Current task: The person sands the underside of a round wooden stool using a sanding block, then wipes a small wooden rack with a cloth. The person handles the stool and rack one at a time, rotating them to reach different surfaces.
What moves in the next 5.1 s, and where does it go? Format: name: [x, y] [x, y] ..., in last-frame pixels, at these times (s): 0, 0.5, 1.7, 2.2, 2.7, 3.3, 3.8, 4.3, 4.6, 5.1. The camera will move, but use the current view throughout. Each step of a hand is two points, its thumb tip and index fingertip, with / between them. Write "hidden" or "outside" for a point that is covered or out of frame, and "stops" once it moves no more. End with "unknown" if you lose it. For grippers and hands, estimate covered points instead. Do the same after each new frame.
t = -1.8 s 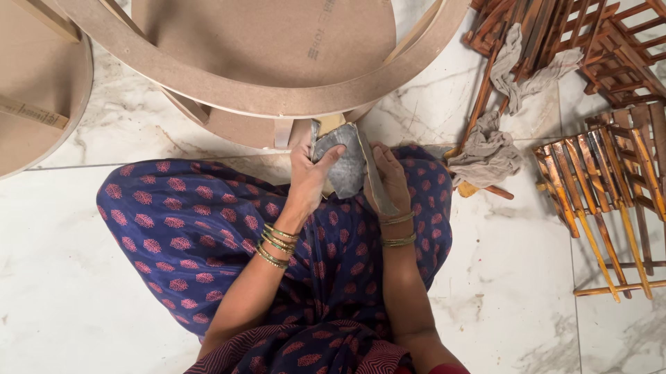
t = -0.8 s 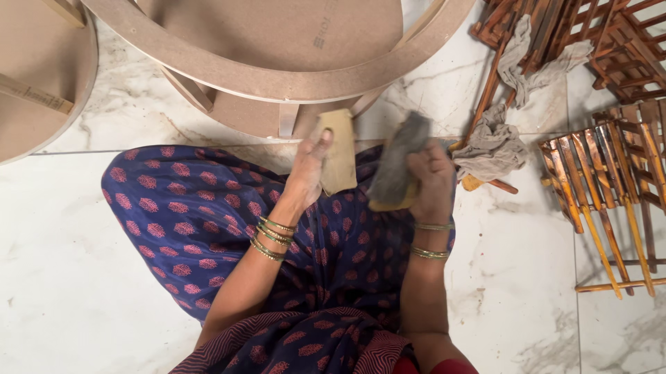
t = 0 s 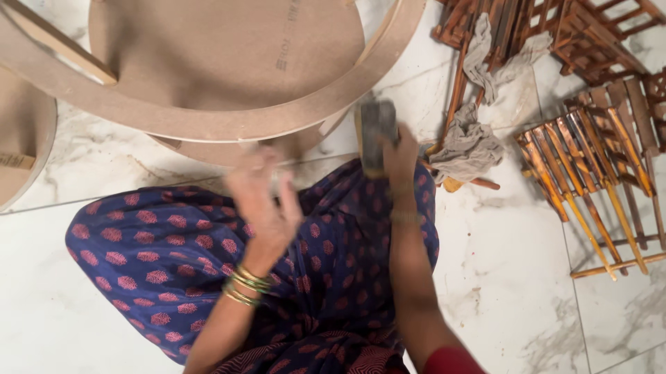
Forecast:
round wooden stool: [224, 68] [232, 59] [224, 17] [228, 28] [226, 17] [207, 4] [197, 39] [193, 45] [193, 44] [200, 50]
grey sandpaper sheet: [378, 135] [341, 99] [363, 87] [328, 109] [330, 113] [367, 44] [340, 139] [302, 96] [279, 69] [309, 128]
yellow sanding block: [362, 140] [342, 129] hidden hidden hidden hidden [338, 111] [332, 119] [328, 123] [322, 129]
left hand: [284, 175]/[272, 157] [194, 116]/[185, 131] [133, 40]/[130, 42] [318, 63]/[287, 44] [321, 61]/[288, 52] [281, 65]/[257, 36] [57, 20]/[92, 44] [105, 36]/[100, 50] [103, 47]/[99, 59] [95, 50]/[94, 58]
right hand: [377, 138]/[385, 125] [345, 104]/[355, 91] [376, 81]/[379, 71] [360, 79]/[339, 92] [322, 111]/[332, 100] [379, 20]/[367, 10] [341, 139]/[351, 131] [302, 91]/[301, 82] [282, 99]/[279, 75] [302, 142]/[298, 129]

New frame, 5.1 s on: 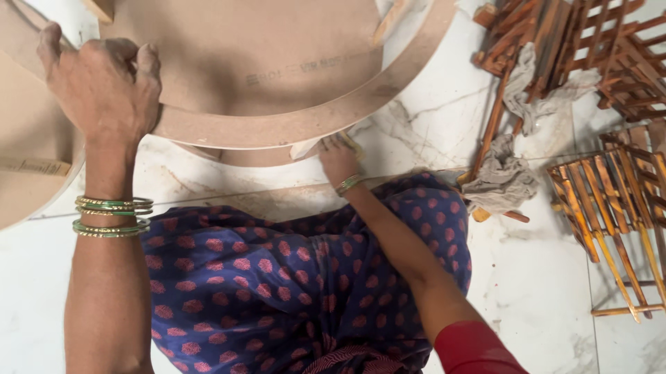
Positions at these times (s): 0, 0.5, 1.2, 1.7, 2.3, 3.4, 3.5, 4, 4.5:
round wooden stool: [245, 68] [239, 37] [240, 37] [248, 55] [249, 71] [247, 56] [248, 50] [248, 54] [245, 67]
grey sandpaper sheet: [335, 141] [406, 100] [389, 77] [381, 80] [350, 142] [332, 62] [345, 57] [282, 53] [320, 95]
yellow sanding block: [349, 143] hidden hidden hidden hidden hidden [335, 60] [306, 67] [338, 91]
left hand: [142, 65]/[139, 70] [127, 59]/[121, 68] [108, 54]/[105, 60] [175, 104]/[97, 43] [49, 51]/[62, 16] [47, 62]/[73, 42] [44, 55]/[68, 40] [58, 69]/[82, 52] [43, 54]/[64, 38]
right hand: [327, 155]/[324, 141] [410, 121]/[414, 101] [390, 89]/[397, 69] [375, 77]/[368, 50] [348, 156]/[355, 142] [323, 83]/[325, 65] [327, 79]/[330, 63] [295, 76]/[295, 56] [316, 123]/[318, 98]

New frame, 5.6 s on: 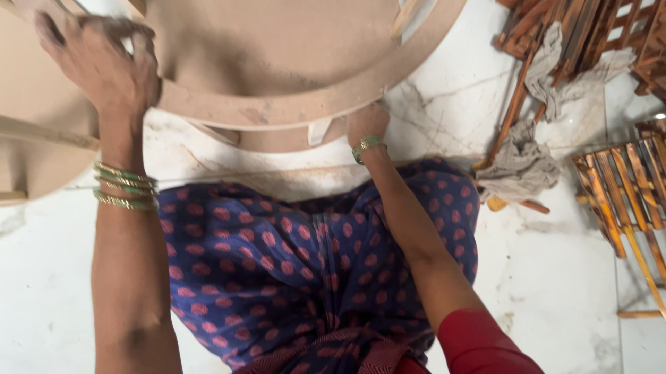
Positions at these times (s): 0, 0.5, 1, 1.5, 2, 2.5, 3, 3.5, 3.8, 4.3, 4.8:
round wooden stool: [273, 60] [277, 70] [273, 67] [264, 26] [268, 39] [270, 61] [272, 59] [274, 58] [270, 45] [263, 28] [262, 28]
grey sandpaper sheet: hidden [354, 134] [347, 141] [393, 60] [309, 113] [345, 134] [346, 133] [321, 99] [304, 75] [287, 69] [302, 74]
left hand: [143, 55]/[156, 50] [133, 53]/[131, 42] [126, 53]/[140, 45] [329, 88]/[309, 87] [141, 39]/[143, 22] [107, 34]/outside unknown
right hand: [350, 110]/[351, 108] [344, 135]/[346, 121] [342, 139]/[346, 138] [404, 48]/[395, 32] [307, 106]/[304, 98] [317, 128]/[317, 119] [309, 112]/[311, 111] [328, 110]/[332, 101] [308, 95]/[307, 73] [294, 85]/[290, 63] [300, 90]/[297, 70]

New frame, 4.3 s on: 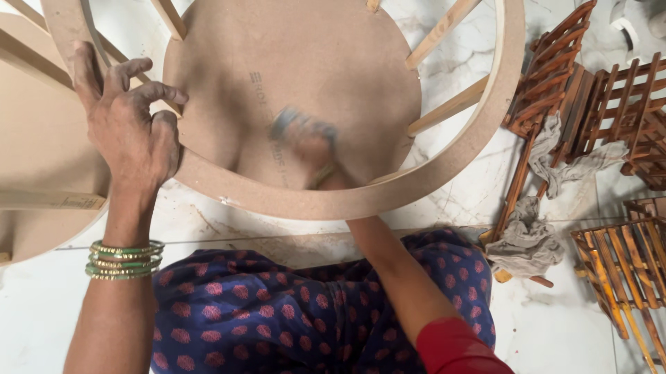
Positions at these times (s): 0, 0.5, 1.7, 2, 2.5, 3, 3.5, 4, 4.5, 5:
round wooden stool: [291, 102] [291, 103] [299, 128] [287, 116] [285, 114] [288, 106] [306, 101] [292, 99] [286, 106] [284, 108]
grey sandpaper sheet: [300, 127] [314, 132] [325, 189] [413, 159] [406, 159] [406, 150] [447, 70] [371, 164] [365, 175] [369, 171]
left hand: [157, 123]/[181, 108] [161, 120]/[182, 108] [141, 106]/[117, 57] [152, 109]/[94, 50] [124, 126]/[128, 79] [141, 128]/[129, 86] [383, 152]/[351, 161] [170, 85]/[155, 55] [128, 92]/[106, 41] [121, 97]/[117, 53]
right hand: [306, 143]/[303, 122] [311, 147]/[309, 128] [330, 203]/[331, 205] [406, 173]/[407, 164] [382, 165]/[381, 161] [407, 163]/[405, 165] [460, 79]/[453, 59] [379, 166]/[375, 154] [358, 175]/[359, 167] [362, 179]/[362, 169]

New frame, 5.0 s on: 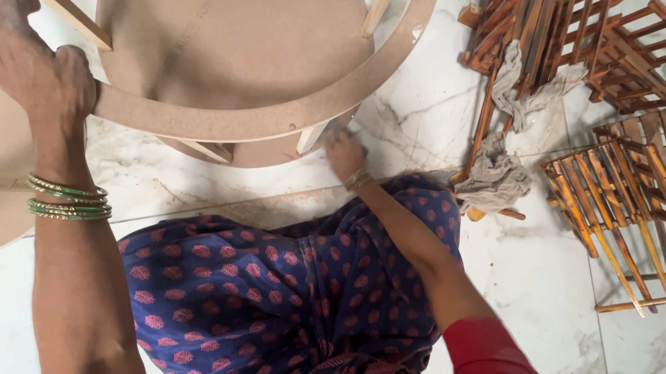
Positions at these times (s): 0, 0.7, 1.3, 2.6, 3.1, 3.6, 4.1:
round wooden stool: [235, 71] [236, 69] [236, 73] [235, 66] [226, 37] stops
grey sandpaper sheet: [339, 131] [345, 96] [349, 64] [345, 117] [368, 88] [370, 91] [389, 72]
left hand: [57, 74]/[41, 25] [59, 78]/[47, 35] [64, 84]/[55, 39] [61, 67]/[52, 27] [61, 78]/[59, 43] [57, 78]/[56, 39] [56, 74]/[12, 35]
right hand: [333, 140]/[333, 130] [323, 124]/[326, 117] [316, 74]/[322, 70] [338, 136]/[334, 125] [379, 100]/[390, 79] [373, 107]/[381, 90] [374, 86]/[385, 61]

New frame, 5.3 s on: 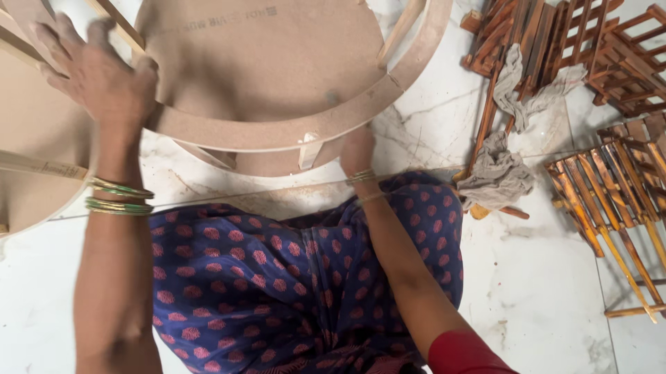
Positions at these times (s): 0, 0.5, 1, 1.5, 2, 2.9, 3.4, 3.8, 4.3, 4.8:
round wooden stool: [255, 75] [257, 64] [254, 70] [251, 71] [254, 77] [284, 48] [284, 48] [284, 48] [284, 44] [226, 53]
round wooden stool: [42, 140] [42, 140] [42, 140] [42, 140] [42, 140] outside outside outside outside outside
grey sandpaper sheet: hidden [329, 76] [351, 63] [362, 45] [358, 84] [468, 89] [483, 104] [526, 54] [501, 31] outside
yellow sanding block: hidden hidden hidden hidden hidden [440, 95] [456, 114] [491, 63] [480, 35] outside
left hand: [140, 68]/[108, 25] [151, 87]/[147, 66] [159, 96]/[154, 80] [159, 99]/[151, 90] [147, 84]/[147, 76] [89, 2]/outside outside unknown
right hand: [342, 134]/[345, 117] [317, 89]/[308, 67] [326, 68]/[328, 44] [340, 38]/[349, 15] [342, 76]/[355, 63] [462, 101]/[476, 85] [484, 118]/[495, 100] [526, 63]/[539, 40] [507, 21]/[503, 18] [398, 2]/outside

